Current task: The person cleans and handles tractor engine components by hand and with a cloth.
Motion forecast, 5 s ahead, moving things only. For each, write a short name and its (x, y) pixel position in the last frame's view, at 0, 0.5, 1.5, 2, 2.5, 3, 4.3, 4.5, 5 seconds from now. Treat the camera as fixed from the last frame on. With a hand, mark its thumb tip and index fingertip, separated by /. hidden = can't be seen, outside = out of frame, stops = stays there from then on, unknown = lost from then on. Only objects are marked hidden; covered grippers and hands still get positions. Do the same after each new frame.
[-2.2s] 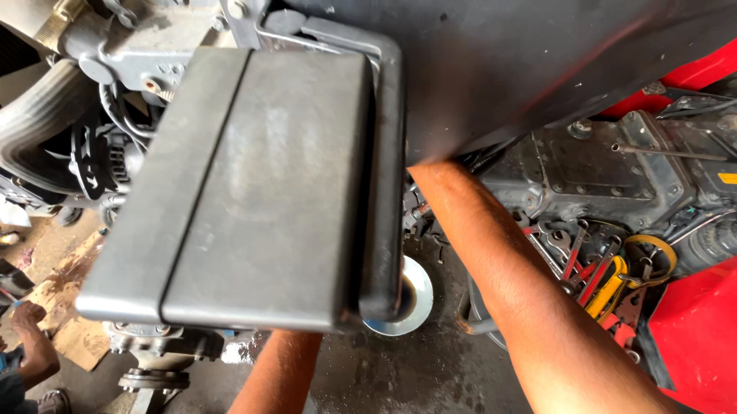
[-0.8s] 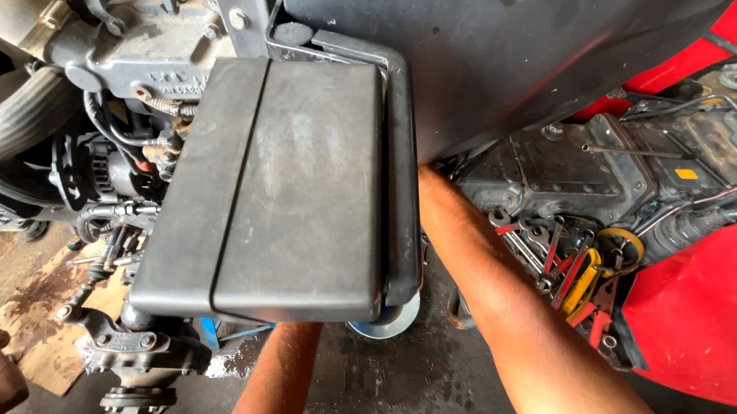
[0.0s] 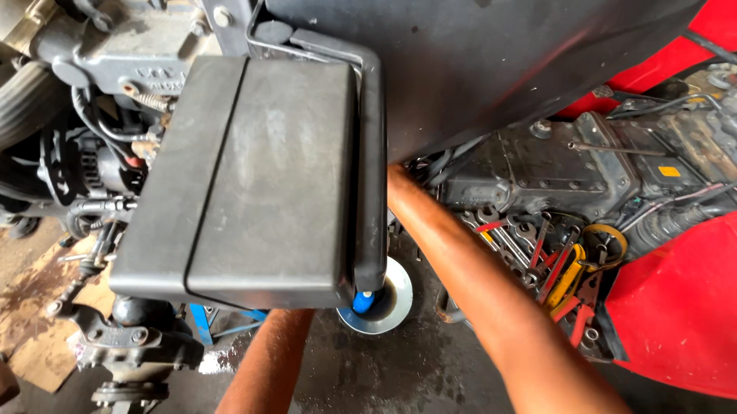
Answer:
left hand: (330, 239)/(331, 219) (319, 260)/(319, 241) (325, 248)/(324, 229) (329, 240)/(328, 222) (342, 229)/(341, 211) (360, 230)/(358, 215) (362, 232)/(350, 198) (360, 235)/(356, 207) (363, 240)/(363, 227)

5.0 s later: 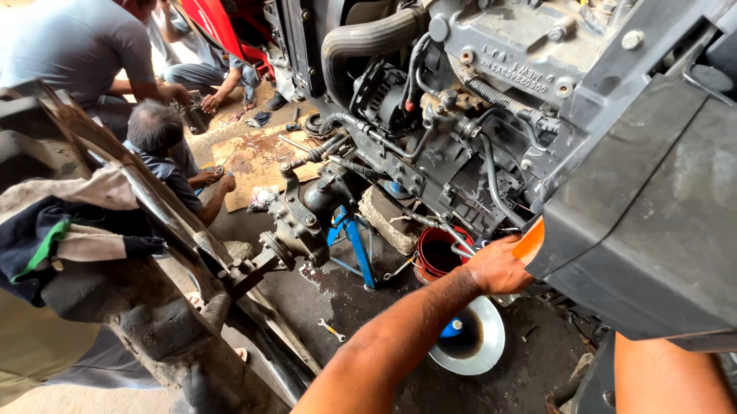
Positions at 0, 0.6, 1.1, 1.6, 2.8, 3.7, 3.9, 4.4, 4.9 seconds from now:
dark grey rag: hidden hidden hidden hidden hidden hidden hidden (651, 356) outside
left hand: (527, 277)/(535, 267) (528, 278)/(522, 276) (531, 275)/(532, 268) (529, 265)/(547, 256) (520, 277)/(525, 262) (537, 263)/(543, 243) (534, 267)/(546, 252) (518, 261)/(550, 245) (438, 374)/(456, 384)
right hand: (619, 188)/(619, 179) (620, 195)/(622, 185) (620, 198)/(622, 187) (620, 201)/(623, 188) (631, 214)/(638, 198) (626, 230)/(635, 212) (625, 240)/(639, 221) (679, 403)/(712, 411) outside

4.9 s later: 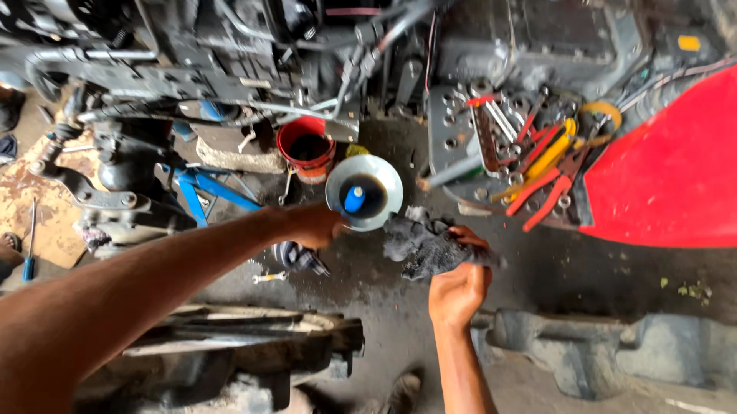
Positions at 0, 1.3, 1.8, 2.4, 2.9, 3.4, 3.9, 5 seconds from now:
navy and white striped cloth: (299, 256) (356, 304) (395, 283) (351, 323) (404, 402) (352, 393) (276, 380) (390, 231)
left hand: (325, 236)/(347, 231) (392, 279)/(397, 278) (409, 247)/(408, 232) (403, 223)/(401, 211) (354, 277)/(366, 225) (381, 396)/(360, 274) (231, 380)/(274, 354) (444, 295)/(451, 244)
right hand: (468, 257)/(464, 241) (387, 279)/(374, 276) (409, 270)/(397, 263) (406, 267)/(397, 250) (374, 327)/(376, 267) outside/(336, 343) (445, 265)/(404, 235) (386, 177)/(375, 158)

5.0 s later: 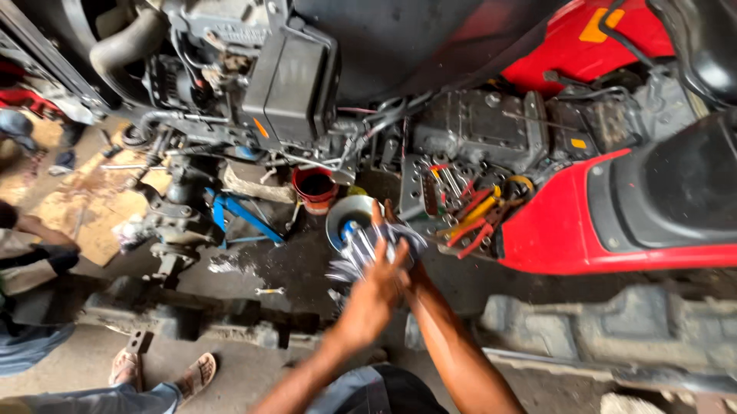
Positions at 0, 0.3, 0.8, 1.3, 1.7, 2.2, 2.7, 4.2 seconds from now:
navy and white striped cloth: (374, 251) (339, 274) (386, 169) (359, 160) hidden hidden hidden (345, 235)
left hand: (398, 281)/(404, 256) (339, 202)/(347, 194) (349, 217)/(348, 202) (329, 222)/(333, 213) (320, 223)/(328, 219) (319, 239)/(329, 234) (317, 174)/(325, 177) (347, 218)/(351, 221)
right hand: (375, 222)/(370, 210) (343, 243)/(337, 230) (382, 175)/(389, 168) (339, 124)/(339, 120) (328, 104)/(326, 101) (340, 120)/(336, 117) (342, 109)/(338, 105) (362, 225)/(359, 218)

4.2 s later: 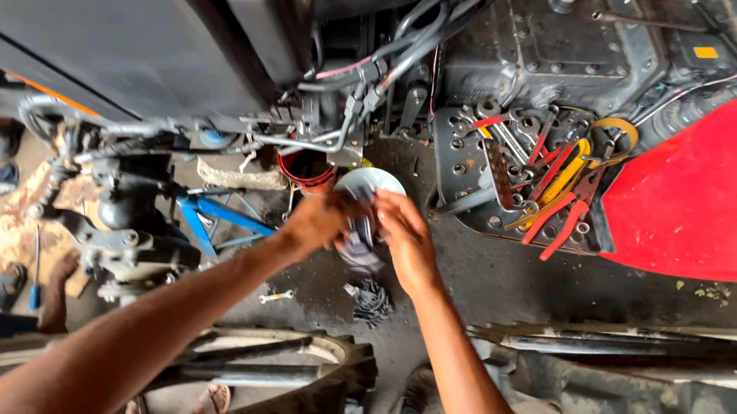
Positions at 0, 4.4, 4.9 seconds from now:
right hand: (386, 211)/(379, 199) (384, 236)/(377, 231) (386, 237)/(380, 231)

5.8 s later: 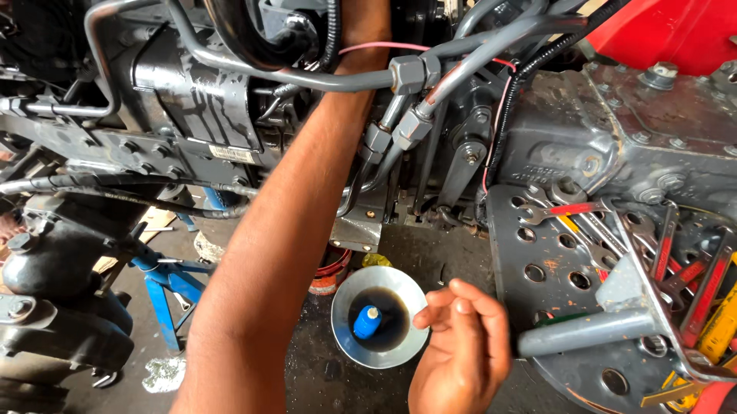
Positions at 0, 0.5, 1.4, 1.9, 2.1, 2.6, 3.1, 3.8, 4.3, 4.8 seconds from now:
navy and white striped cloth: hidden hidden (406, 12) (409, 17) (440, 11) (379, 17) (354, 49) (360, 410) (370, 162) (291, 205)
right hand: (466, 306)/(459, 286) (501, 285)/(491, 264) (487, 296)/(475, 276) (478, 300)/(466, 280) (478, 298)/(465, 277) (445, 324)/(433, 306) outside/(373, 406) (428, 349)/(428, 293) (375, 178)/(378, 162) (314, 216)/(324, 202)

